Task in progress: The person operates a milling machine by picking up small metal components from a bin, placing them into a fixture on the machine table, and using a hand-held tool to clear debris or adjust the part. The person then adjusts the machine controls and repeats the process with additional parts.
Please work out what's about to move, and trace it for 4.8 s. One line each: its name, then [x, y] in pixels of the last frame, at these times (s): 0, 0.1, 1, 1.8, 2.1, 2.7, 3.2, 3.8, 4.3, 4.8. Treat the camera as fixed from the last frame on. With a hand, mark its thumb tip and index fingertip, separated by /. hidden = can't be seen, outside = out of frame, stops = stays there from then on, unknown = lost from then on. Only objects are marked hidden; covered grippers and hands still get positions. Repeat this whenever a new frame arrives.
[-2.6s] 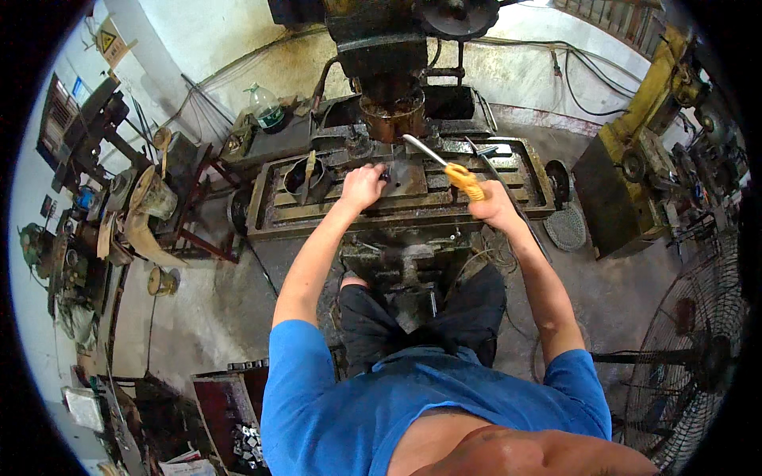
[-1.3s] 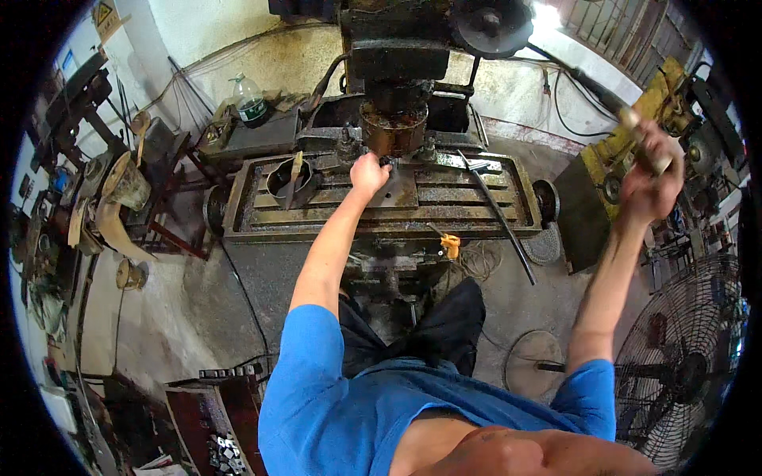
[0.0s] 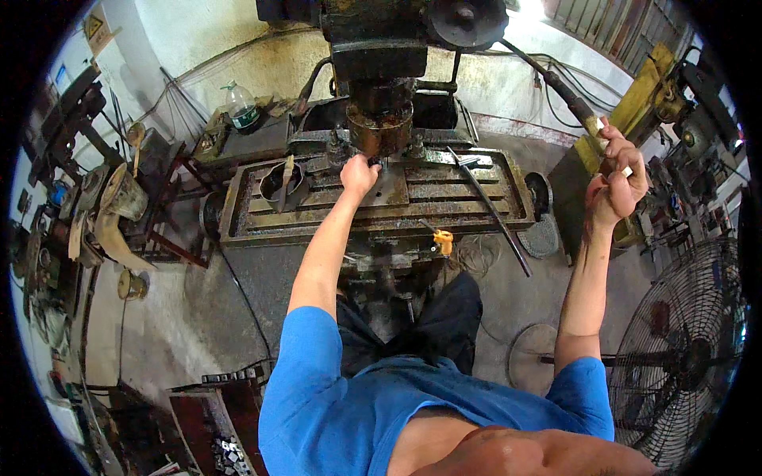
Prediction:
yellow air blow gun: [443, 242] [443, 242] [443, 242] [443, 242] [443, 242] [443, 242] [443, 242] [446, 232] [292, 326] [316, 330]
machine feed lever with pale grip: [574, 102] [574, 103] [563, 137] [571, 98] [577, 105] [590, 74] hidden hidden [600, 5] [600, 5]
small metal block: [374, 162] [372, 160] [176, 415] hidden hidden hidden hidden hidden hidden hidden
small metal block: hidden hidden hidden hidden [216, 421] [165, 387] [185, 323] [181, 329] [239, 312] [249, 301]
left hand: [378, 167]/[364, 165] [379, 166]/[366, 160] [181, 412]/[177, 410] [214, 421]/[212, 427] [220, 420]/[212, 426] [161, 386]/[163, 385] [190, 326]/[180, 318] [188, 334]/[175, 324] [240, 319]/[230, 304] [242, 301]/[247, 298]
right hand: [614, 174]/[616, 168] [611, 176]/[613, 169] [595, 169]/[592, 155] [614, 142]/[607, 125] [616, 146]/[611, 127] [653, 107]/[640, 98] [550, 209]/[545, 196] [444, 254]/[439, 241] [330, 335]/[330, 321] [358, 337]/[360, 324]

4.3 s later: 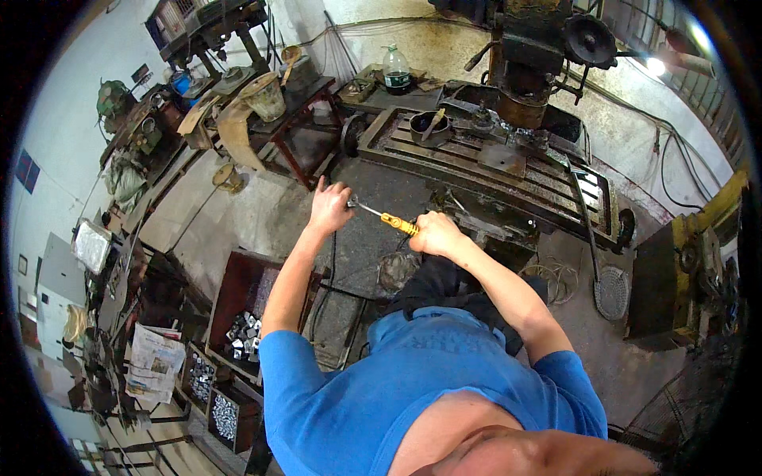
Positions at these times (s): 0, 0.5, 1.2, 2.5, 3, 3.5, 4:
yellow air blow gun: [398, 223] [416, 235] [517, 182] [541, 216] [538, 224] [539, 216] [539, 216]
machine feed lever with pale grip: [676, 39] [676, 39] [676, 39] [676, 39] [676, 39] [676, 39] [645, 104]
small metal block: [351, 202] [359, 204] [350, 208] [505, 152] [508, 150] [504, 143] [502, 144]
left hand: [348, 209]/[348, 193] [354, 201]/[358, 202] [344, 199]/[350, 199] [505, 158]/[500, 149] [506, 155]/[507, 148] [506, 150]/[499, 142] [504, 151]/[493, 147]
right hand: [422, 247]/[426, 239] [444, 259]/[449, 253] [519, 202]/[524, 203] [542, 232]/[541, 225] [549, 247]/[549, 237] unknown

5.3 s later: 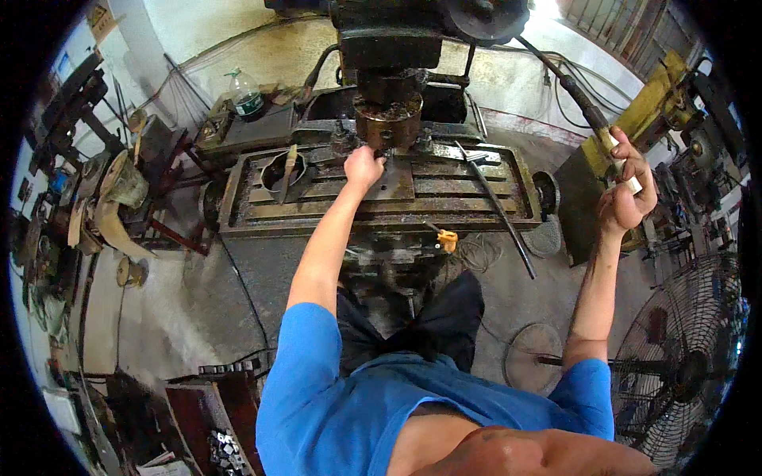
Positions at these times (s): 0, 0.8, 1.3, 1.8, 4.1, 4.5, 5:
yellow air blow gun: [446, 239] [446, 239] [446, 239] [446, 239] [446, 239] [445, 239] [496, 218]
machine feed lever with pale grip: [588, 109] [593, 103] [588, 112] [577, 120] hidden hidden [620, 28]
wooden-handled brush: [288, 169] [320, 167] [366, 155] [367, 164] [342, 163] [291, 167] [289, 170]
left hand: [383, 161]/[371, 159] [305, 180]/[305, 175] [361, 160]/[359, 156] [353, 171]/[353, 168] [317, 180]/[315, 173] [289, 186]/[282, 176] [238, 230]/[231, 224]
right hand: [621, 179]/[623, 175] [625, 171]/[627, 164] [619, 180]/[619, 177] [602, 191]/[603, 187] [649, 148]/[671, 119] [454, 258]/[454, 248] [473, 246]/[472, 231]

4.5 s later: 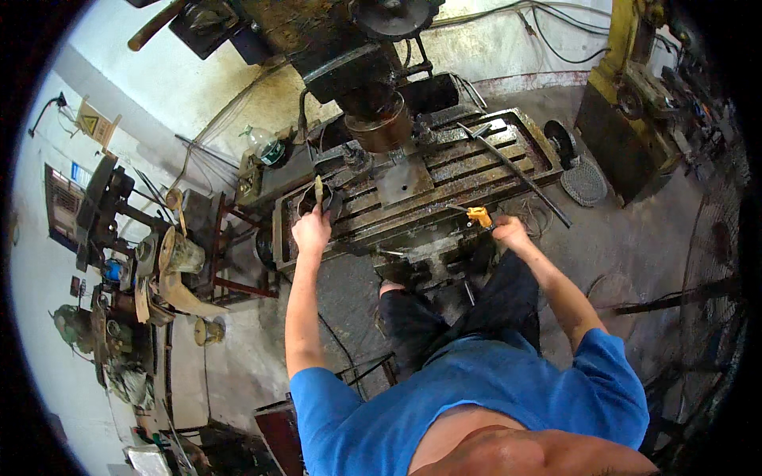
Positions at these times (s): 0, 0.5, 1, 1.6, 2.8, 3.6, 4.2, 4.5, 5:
yellow air blow gun: [480, 217] [515, 180] [429, 170] [385, 280] [370, 297] [371, 320] [371, 324] [373, 324] [379, 340]
left hand: [324, 212]/[316, 207] [291, 263]/[284, 259] [277, 310]/[271, 307] [315, 283]/[311, 273] [348, 257]/[343, 252] [351, 259]/[347, 254] [349, 261]/[345, 257] [347, 265]/[343, 260] [299, 343]/[292, 335]
right hand: [494, 232]/[493, 223] [502, 215]/[498, 201] [445, 186]/[453, 181] [422, 294]/[424, 280] [398, 302]/[396, 291] [402, 324]/[398, 311] [403, 327]/[399, 315] [405, 329]/[400, 315] [412, 341]/[409, 330]

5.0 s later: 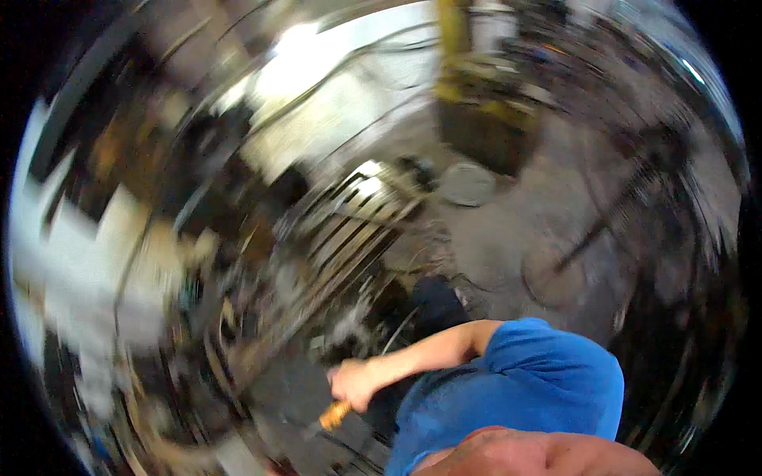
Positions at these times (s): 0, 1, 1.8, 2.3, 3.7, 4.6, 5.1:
yellow air blow gun: [335, 414] [349, 389] [352, 387] [352, 388] [319, 444] [331, 250] [367, 267]
small metal block: hidden hidden hidden hidden [285, 458] [284, 270] [290, 255]
left hand: [271, 444]/[263, 439] outside outside outside [271, 456]/[276, 452] [292, 273]/[280, 268] [291, 262]/[286, 253]
right hand: [361, 403]/[355, 395] [367, 383]/[348, 375] [370, 381]/[350, 372] [370, 382]/[348, 373] [342, 430]/[338, 423] [359, 264]/[360, 258] [381, 267]/[380, 263]

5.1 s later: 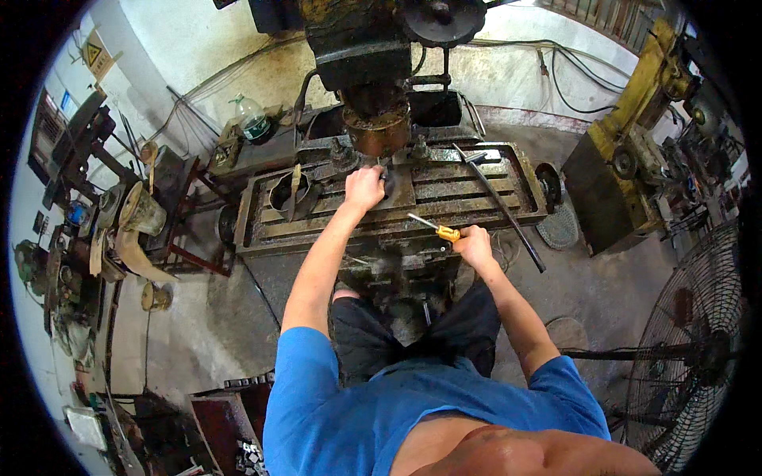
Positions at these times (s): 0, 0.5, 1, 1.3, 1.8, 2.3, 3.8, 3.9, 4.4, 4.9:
machine feed lever with pale grip: hidden outside [590, 37] [570, 91] [572, 90] [571, 92] [550, 109] [553, 109] [563, 97] [583, 75]
wooden-handled brush: [294, 187] [294, 187] [294, 187] [294, 187] [298, 185] [346, 177] [377, 176] [379, 176] [383, 175] [385, 171]
left hand: [381, 182]/[381, 171] [385, 172]/[375, 167] [387, 171]/[369, 172] [389, 170]/[369, 173] [303, 192]/[287, 178] [332, 189]/[331, 183] [361, 191]/[361, 184] [365, 190]/[363, 184] [367, 188]/[367, 185] [370, 183]/[368, 178]
right hand: [460, 242]/[460, 238] [507, 214]/[502, 188] [684, 69]/[649, 31] [631, 165]/[613, 133] [621, 168]/[615, 139] [618, 157]/[613, 137] [588, 188]/[581, 176] [591, 186]/[585, 173] [605, 160]/[601, 151] [642, 128]/[633, 106]

